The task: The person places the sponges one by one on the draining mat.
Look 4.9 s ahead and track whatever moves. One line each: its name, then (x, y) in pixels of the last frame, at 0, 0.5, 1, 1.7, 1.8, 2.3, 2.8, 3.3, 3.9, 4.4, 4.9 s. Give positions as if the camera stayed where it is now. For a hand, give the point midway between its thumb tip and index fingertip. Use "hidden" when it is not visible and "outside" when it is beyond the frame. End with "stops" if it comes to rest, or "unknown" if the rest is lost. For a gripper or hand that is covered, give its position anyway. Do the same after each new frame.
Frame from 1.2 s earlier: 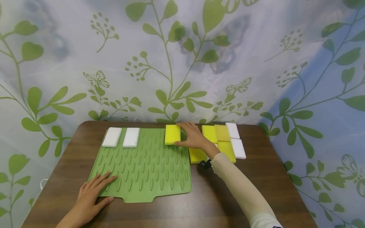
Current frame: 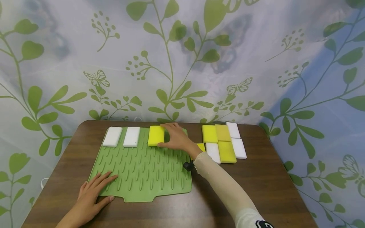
bright yellow sponge: (156, 136) (151, 136) stops
right hand: (161, 135) (155, 136) (153, 136) (153, 136) (153, 136) (155, 137) (161, 138) (171, 142) (189, 147) (198, 149) (200, 152)

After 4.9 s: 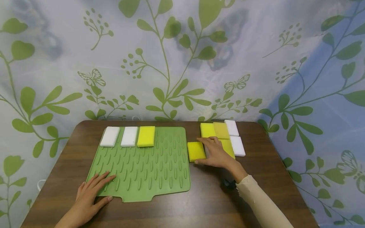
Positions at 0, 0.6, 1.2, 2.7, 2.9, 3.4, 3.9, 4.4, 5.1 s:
darker yellow sponge: (196, 151) (196, 151) (196, 151) (187, 145) (186, 145) (180, 143) (177, 140) (170, 137) (164, 136)
right hand: (198, 151) (200, 151) (200, 151) (191, 145) (189, 144) (184, 143) (180, 139) (174, 137) (168, 135)

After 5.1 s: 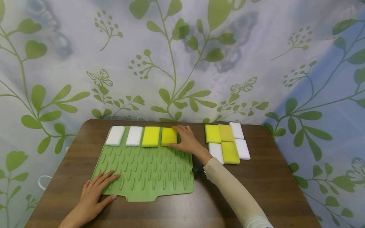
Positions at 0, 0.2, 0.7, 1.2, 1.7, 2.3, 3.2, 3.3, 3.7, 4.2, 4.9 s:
right hand: (173, 136) (172, 136) (171, 136) (171, 136) (171, 136) (176, 137) (191, 147) (193, 147) (201, 148) (212, 150) (218, 153)

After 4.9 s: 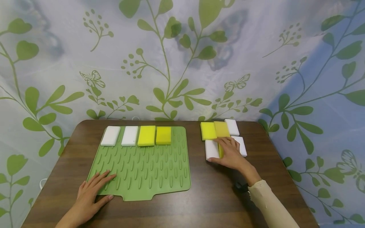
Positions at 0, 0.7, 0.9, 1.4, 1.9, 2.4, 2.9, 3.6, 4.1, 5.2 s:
white sponge: (212, 149) (209, 150) (209, 150) (207, 150) (202, 150) (196, 149) (190, 146) (183, 140) (179, 137) (179, 137)
right hand: (214, 151) (214, 153) (213, 153) (211, 153) (207, 152) (200, 150) (194, 147) (187, 141) (183, 138) (184, 139)

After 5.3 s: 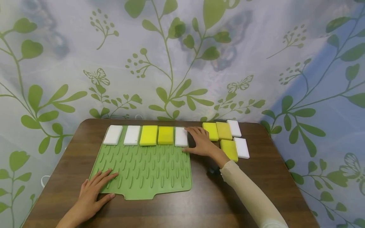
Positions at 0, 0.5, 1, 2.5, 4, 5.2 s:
bright yellow sponge: (211, 130) (211, 130) (211, 130) (210, 131) (195, 134) (162, 142)
right hand: (186, 139) (193, 141) (202, 137) (214, 131) (198, 134) (166, 142)

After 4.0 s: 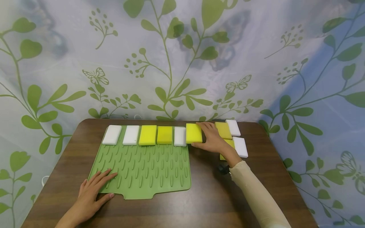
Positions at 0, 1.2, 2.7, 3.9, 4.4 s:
bright yellow sponge: (194, 133) (162, 141) (122, 151) (100, 155) (100, 156)
right hand: (197, 133) (165, 141) (125, 152) (104, 156) (104, 157)

